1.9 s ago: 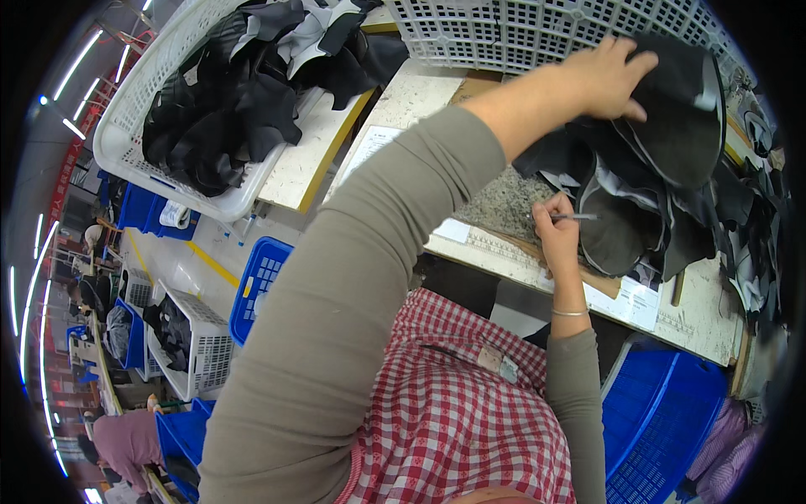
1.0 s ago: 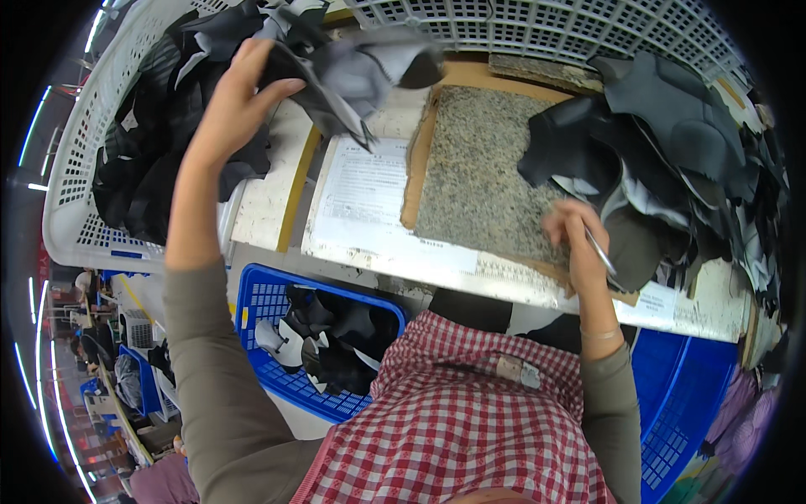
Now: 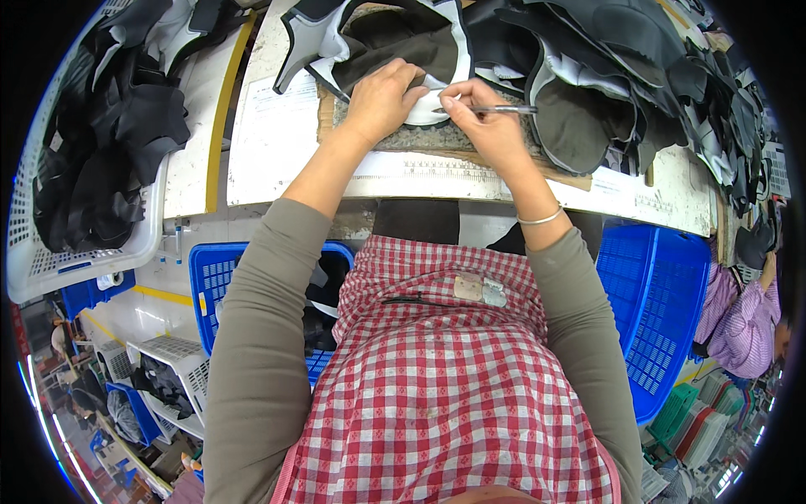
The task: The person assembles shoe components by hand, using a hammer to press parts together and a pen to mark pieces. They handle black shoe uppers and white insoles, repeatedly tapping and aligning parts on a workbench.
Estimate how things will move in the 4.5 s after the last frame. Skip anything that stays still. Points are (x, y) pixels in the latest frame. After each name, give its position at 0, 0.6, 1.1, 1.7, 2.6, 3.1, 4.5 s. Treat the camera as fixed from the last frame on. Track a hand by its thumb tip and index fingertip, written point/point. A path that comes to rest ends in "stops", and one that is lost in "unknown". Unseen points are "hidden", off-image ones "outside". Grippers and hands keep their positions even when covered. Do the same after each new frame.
silver marking pen: (494, 110) (486, 107) (501, 108) (502, 111) (511, 121) (505, 76) (485, 106)
black shoe upper: (384, 53) (385, 58) (400, 45) outside (524, 10) stops
black shoe upper: hidden hidden hidden hidden (170, 15) (378, 38) (380, 71)
left hand: (424, 91)/(419, 78) (425, 92)/(418, 80) outside (568, 6)/outside unknown
right hand: (447, 103)/(446, 103) (447, 98)/(463, 108) (454, 101)/(468, 113) (460, 102)/(473, 114) (469, 97)/(457, 102) (479, 70)/(481, 38) (448, 103)/(466, 113)

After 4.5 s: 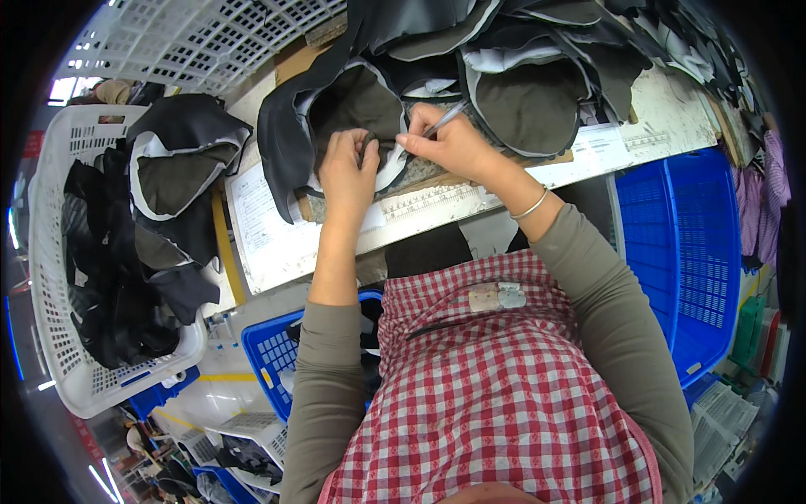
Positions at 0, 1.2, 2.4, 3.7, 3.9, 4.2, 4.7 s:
silver marking pen: (437, 125) (470, 136) (430, 142) (428, 140) (423, 145) (441, 145) (424, 147)
black shoe upper: (334, 132) (324, 80) (324, 80) (324, 80) (324, 80) hidden hidden
black shoe upper: (186, 157) (182, 152) (293, 127) (252, 137) (184, 88) (321, 43) (356, 45)
left hand: (381, 147)/(364, 132) (181, 221)/(177, 187) (377, 166)/(357, 150) (169, 191)/(178, 150) (108, 135)/(108, 99) (325, 59)/(348, 57) (120, 236)/(99, 248)
right hand: (402, 138)/(423, 139) (423, 147)/(438, 145) (390, 161)/(406, 157) (387, 162)/(402, 161) (388, 161)/(401, 163) (394, 158)/(389, 163) (383, 158)/(375, 167)

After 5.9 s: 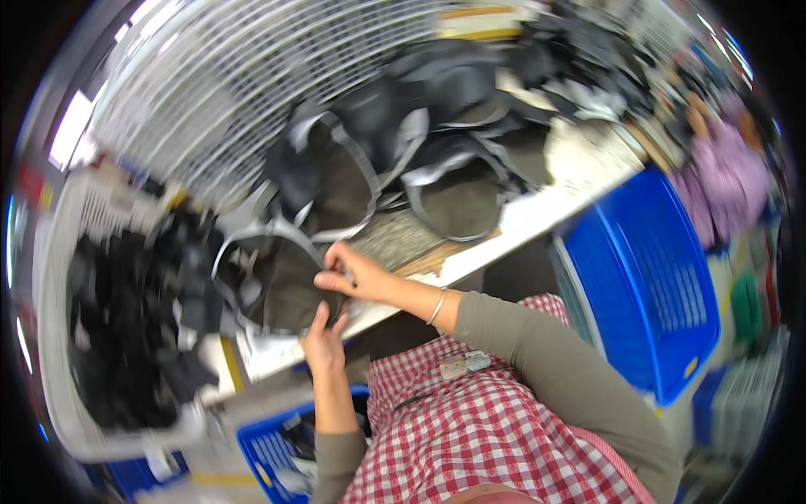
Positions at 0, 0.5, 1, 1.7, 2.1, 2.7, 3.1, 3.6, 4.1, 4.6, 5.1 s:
silver marking pen: (345, 271) (371, 206) (369, 253) (393, 236) (393, 242) (386, 246) (400, 238) (484, 261) (531, 265) (420, 287) (329, 328)
black shoe upper: (275, 277) (281, 240) (297, 264) (296, 256) (299, 256) (300, 258) (287, 251) (283, 100) (432, 81) stops
black shoe upper: hidden (202, 277) (202, 277) (202, 277) (202, 277) (202, 277) (202, 277) (202, 277) (202, 277) (144, 290) (255, 337)
left hand: (318, 304)/(317, 296) (264, 325)/(251, 315) (362, 286)/(345, 263) (363, 282)/(345, 261) (337, 266)/(331, 261) (337, 267)/(330, 261) (234, 267)/(213, 248) (168, 78)/(171, 43) (272, 261)/(256, 232) (132, 344)/(139, 342) (310, 312)/(306, 302)
right hand: (322, 282)/(332, 267) (345, 222)/(357, 207) (346, 250)/(356, 235) (363, 248)/(372, 240) (363, 258)/(377, 254) (361, 260)/(375, 256) (371, 253)/(384, 252) (454, 269)/(464, 269) (507, 262)/(500, 273) (392, 295)/(389, 307) (317, 353)/(303, 308)

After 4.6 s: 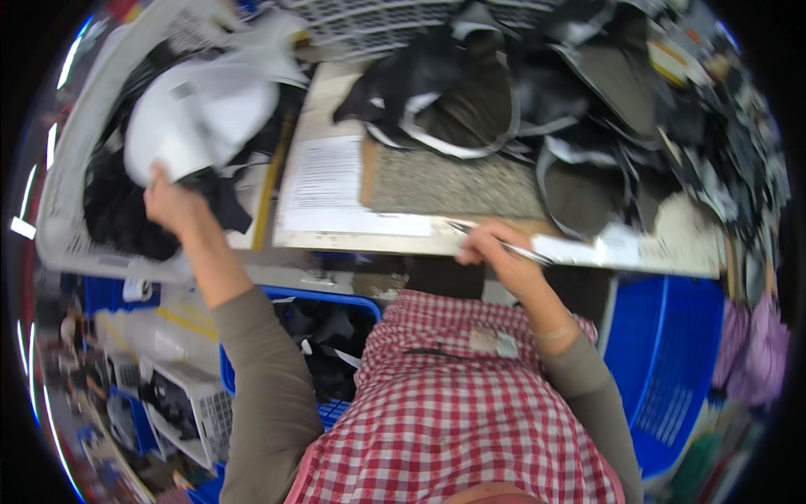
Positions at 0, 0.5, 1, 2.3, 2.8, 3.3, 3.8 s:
silver marking pen: (506, 246) (394, 232) (400, 179) (493, 180) (493, 179) (518, 196) (567, 259)
black shoe upper: (208, 107) (306, 208) (263, 171) (391, 156) (392, 156) (392, 141) (530, 38)
left hand: (166, 156)/(175, 158) (378, 206)/(377, 194) (334, 192)/(313, 163) (431, 176)/(428, 166) (435, 181)/(429, 166) (306, 131)/(320, 78) (493, 38)/(518, 30)
right hand: (475, 236)/(464, 246) (365, 251)/(378, 198) (382, 151)/(365, 142) (463, 178)/(478, 184) (465, 176)/(478, 184) (491, 183)/(475, 191) (550, 243)/(533, 249)

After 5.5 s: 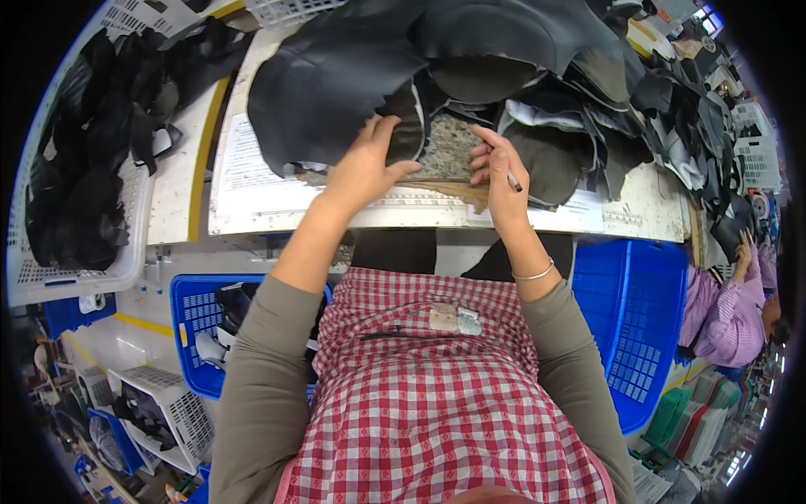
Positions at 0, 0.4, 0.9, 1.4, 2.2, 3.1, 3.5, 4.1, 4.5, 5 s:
silver marking pen: (509, 176) (466, 142) (458, 145) (481, 143) (481, 154) (315, 138) (438, 93) (447, 147) (437, 156) (430, 152)
black shoe upper: (334, 94) (336, 94) (336, 98) (336, 112) (234, 83) stops
black shoe upper: hidden hidden hidden hidden (157, 101) (251, 135) (331, 102) (326, 107) (329, 111) (330, 113)
left hand: (411, 155)/(396, 118) (389, 138)/(388, 122) (390, 141)/(390, 124) (288, 68)/(254, 55) (164, 102)/(136, 103) (209, 107)/(220, 92) (349, 159)/(349, 112) (370, 147)/(356, 134) (360, 144)/(360, 132) (361, 145)/(360, 133)
right hand: (473, 146)/(463, 134) (424, 137)/(437, 144) (424, 139)/(437, 146) (461, 129)/(469, 138) (455, 147)/(466, 153) (294, 156)/(293, 136) (411, 77)/(417, 82) (409, 139)/(421, 140) (388, 155)/(405, 154) (383, 152)/(405, 157)

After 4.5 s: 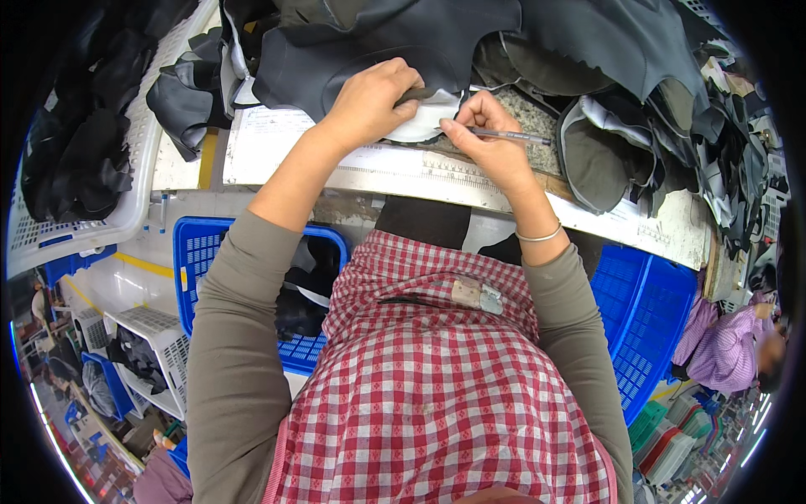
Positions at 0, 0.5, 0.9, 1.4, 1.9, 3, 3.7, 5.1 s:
silver marking pen: (499, 134) (489, 127) (501, 159) (415, 140) (468, 169) (514, 130) (605, 221) hidden
black shoe upper: (384, 60) (383, 63) (380, 63) (373, 32) (466, 14) hidden hidden hidden
black shoe upper: (189, 98) (189, 98) (189, 98) (184, 129) (341, 69) (428, 63) (447, 64) (388, 57)
left hand: (412, 102)/(414, 89) (412, 103)/(413, 90) (265, 72)/(263, 52) (165, 143)/(151, 128) outside (448, 98)/(442, 86) (449, 184)/(471, 165) outside
right hand: (445, 121)/(463, 124) (438, 116)/(460, 126) (445, 154)/(448, 133) (381, 128)/(384, 90) (408, 142)/(441, 97) (473, 115)/(492, 127) (587, 233)/(581, 237) (622, 230)/(614, 219)

